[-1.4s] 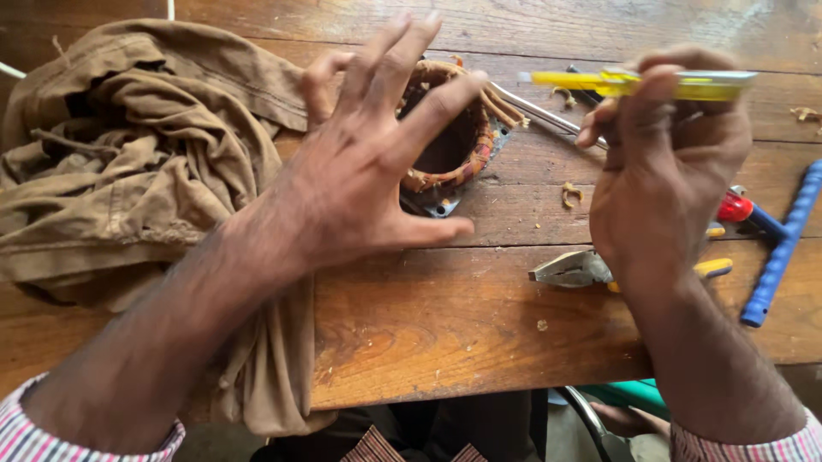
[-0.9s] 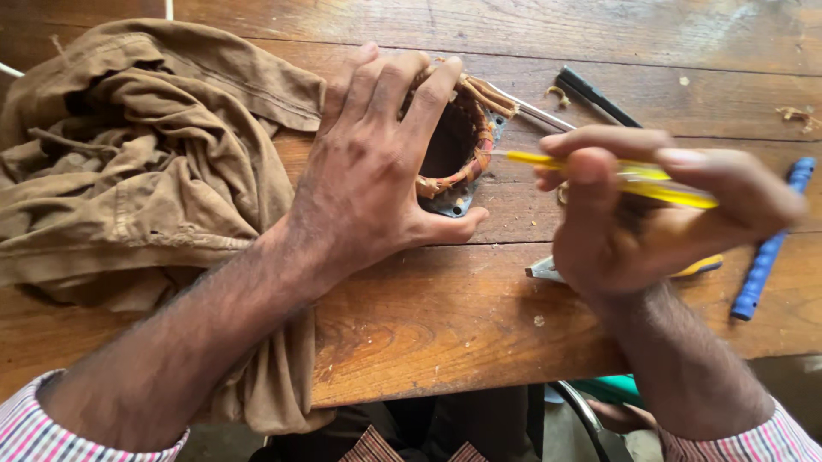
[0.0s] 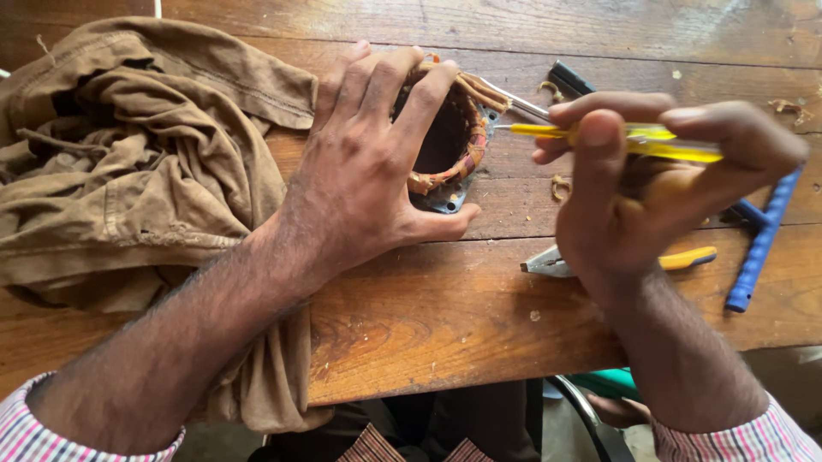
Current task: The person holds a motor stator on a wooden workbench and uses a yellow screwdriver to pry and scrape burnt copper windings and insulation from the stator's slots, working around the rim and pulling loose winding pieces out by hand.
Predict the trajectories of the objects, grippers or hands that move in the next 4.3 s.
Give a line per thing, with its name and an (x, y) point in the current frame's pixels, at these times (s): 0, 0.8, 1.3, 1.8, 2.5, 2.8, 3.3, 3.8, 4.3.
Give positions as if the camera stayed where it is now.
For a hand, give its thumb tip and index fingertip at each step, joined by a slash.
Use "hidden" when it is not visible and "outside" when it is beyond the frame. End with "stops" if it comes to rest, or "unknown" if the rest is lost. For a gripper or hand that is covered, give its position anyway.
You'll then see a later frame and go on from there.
yellow screwdriver: (629, 139) (620, 122) (603, 156) (524, 206) (525, 203) (522, 198) (509, 175) (495, 148) (509, 159)
motor stator with copper windings: (434, 136) (427, 167) (434, 167) (432, 161) (435, 146) (438, 145) (441, 145) (441, 141) (436, 130)
left hand: (473, 214)/(449, 69) (416, 245)/(470, 155) (474, 193)/(458, 107) (492, 205)/(442, 88) (490, 202)/(448, 77) (490, 199)/(449, 74) (473, 198)/(440, 71) (471, 189)/(440, 65) (460, 180)/(428, 60)
right hand: (598, 120)/(664, 119) (588, 107)/(663, 108) (574, 135)/(643, 134) (519, 217)/(535, 188) (525, 209)/(538, 181) (520, 202)/(531, 175) (519, 190)/(513, 153) (498, 165)/(504, 150) (502, 129)/(501, 130)

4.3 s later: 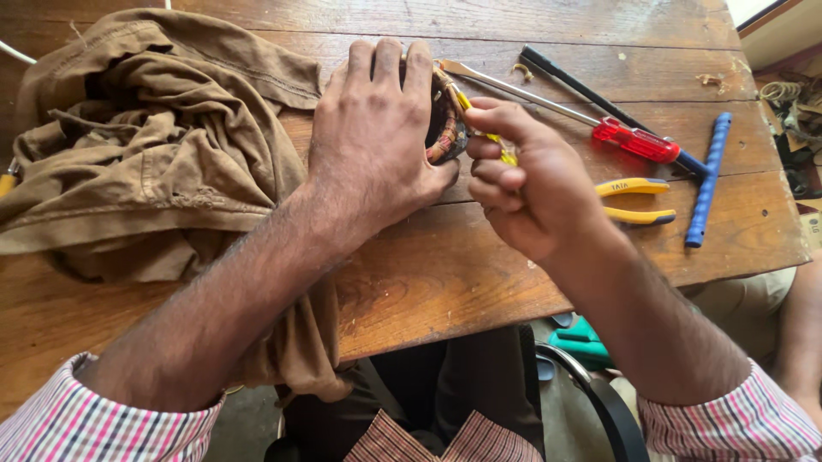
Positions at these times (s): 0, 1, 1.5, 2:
yellow screwdriver: (488, 132) (471, 111) (451, 92) hidden
motor stator with copper windings: (421, 113) (418, 105) (413, 90) (408, 84)
left hand: (445, 158)/(411, 51) (449, 149)/(396, 33) (440, 135)/(387, 40) (420, 120)/(366, 33)
right hand: (480, 105)/(479, 108) (463, 97)/(472, 79) (467, 65)/(485, 49) (440, 61)/(454, 36)

